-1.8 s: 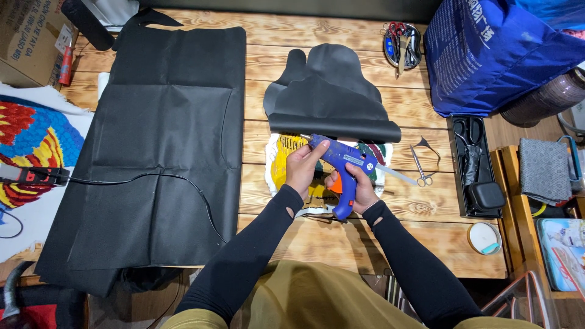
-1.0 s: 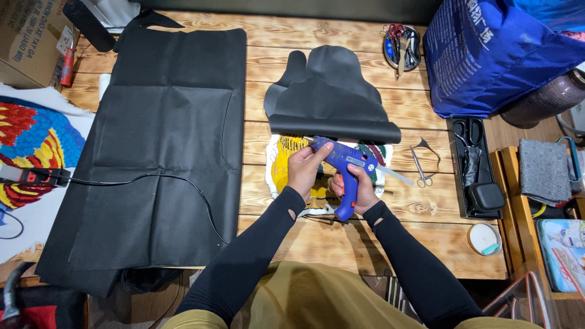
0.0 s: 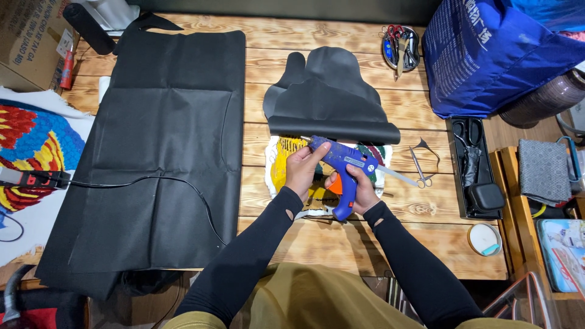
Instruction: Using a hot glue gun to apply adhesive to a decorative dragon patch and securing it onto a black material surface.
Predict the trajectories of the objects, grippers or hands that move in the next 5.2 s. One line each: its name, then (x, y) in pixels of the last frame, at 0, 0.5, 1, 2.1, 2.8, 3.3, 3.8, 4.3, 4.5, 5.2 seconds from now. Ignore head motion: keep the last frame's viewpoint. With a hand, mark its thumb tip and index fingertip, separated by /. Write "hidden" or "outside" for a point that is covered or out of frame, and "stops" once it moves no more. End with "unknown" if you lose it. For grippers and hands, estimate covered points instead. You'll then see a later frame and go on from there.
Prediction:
left hand: (325, 146)/(329, 147) (325, 146)/(328, 148) (325, 146)/(328, 148) (314, 145)/(320, 147) (313, 143)/(319, 146) (315, 143)/(320, 146) (316, 144)/(320, 147) (316, 144)/(321, 145) (317, 144)/(322, 145) (312, 151)/(318, 146)

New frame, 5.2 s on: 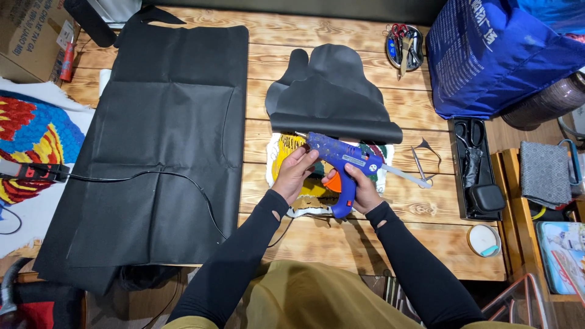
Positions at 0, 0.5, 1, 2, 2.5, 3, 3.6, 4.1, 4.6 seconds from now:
right hand: (347, 163)/(331, 169) (348, 163)/(331, 170) (346, 165)/(330, 170) (342, 169)/(330, 170) (339, 174)/(331, 169) (341, 174)/(331, 172) (340, 174)/(331, 171) (342, 170)/(331, 171) (351, 158)/(339, 176)

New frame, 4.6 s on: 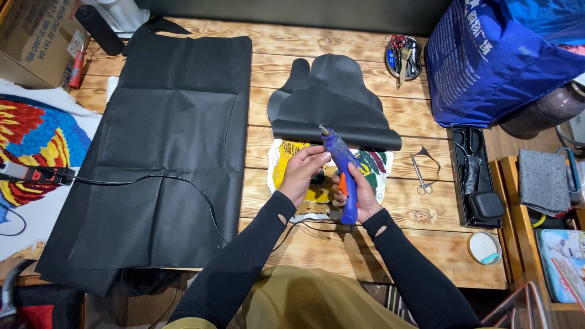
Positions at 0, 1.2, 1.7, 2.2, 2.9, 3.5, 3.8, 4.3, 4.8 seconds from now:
blue hot glue gun: (344, 164) (341, 169) (341, 169) (346, 165) (358, 163) (364, 168) (369, 178) (391, 173) (388, 156)
left hand: (325, 156)/(326, 149) (329, 158)/(327, 147) (329, 158)/(327, 147) (323, 158)/(325, 148) (286, 174)/(290, 172) (300, 207)/(300, 201) (298, 206)/(297, 196) (277, 169)/(259, 160) (273, 161)/(273, 159)
right hand: (351, 163)/(339, 180) (350, 164)/(340, 187) (350, 164)/(340, 186) (353, 164)/(339, 175) (360, 167)/(347, 172) (366, 170)/(352, 178) (365, 187)/(360, 188) (376, 179)/(377, 176) (376, 163)/(376, 158)

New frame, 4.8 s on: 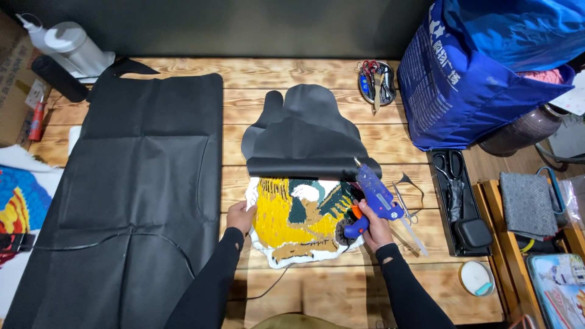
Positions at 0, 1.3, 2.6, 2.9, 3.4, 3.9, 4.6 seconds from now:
blue hot glue gun: (375, 196) (362, 215) (433, 227) (439, 228) (435, 221) (407, 216) (398, 229)
small black material scrap: (408, 180) (408, 180) (413, 166) (413, 170) (407, 150) (346, 169) (322, 198)
left hand: (255, 206)/(255, 203) (289, 239)/(286, 220) (405, 172)/(403, 166) (407, 163)/(408, 164) (404, 146)/(405, 142) (343, 171)/(337, 169) (325, 189)/(321, 185)
right hand: (363, 205)/(363, 198) (353, 227)/(348, 219) (426, 228)/(415, 221) (431, 232)/(423, 227) (427, 224)/(419, 219) (397, 223)/(393, 215) (385, 240)/(382, 229)

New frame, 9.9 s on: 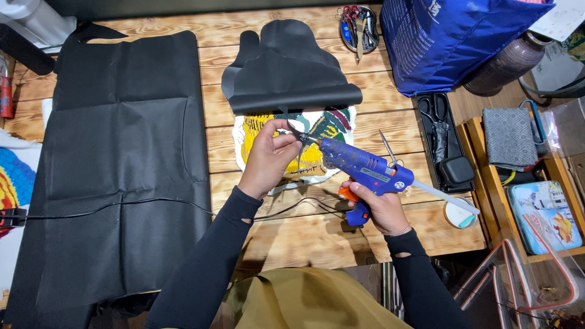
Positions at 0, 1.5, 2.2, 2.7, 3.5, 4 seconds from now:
blue hot glue gun: (365, 171) (371, 172) (380, 168) (374, 171) stops
small black material scrap: (301, 137) (306, 137) (310, 137) (317, 151) (315, 151) (310, 148)
left hand: (300, 144)/(294, 129) (303, 143)/(292, 136) (308, 142)/(293, 138) (309, 155)/(296, 143) (305, 153)/(292, 143) (302, 148)/(285, 139)
right hand: (356, 185)/(352, 175) (359, 186)/(356, 176) (366, 183)/(363, 174) (366, 187)/(360, 178) stops

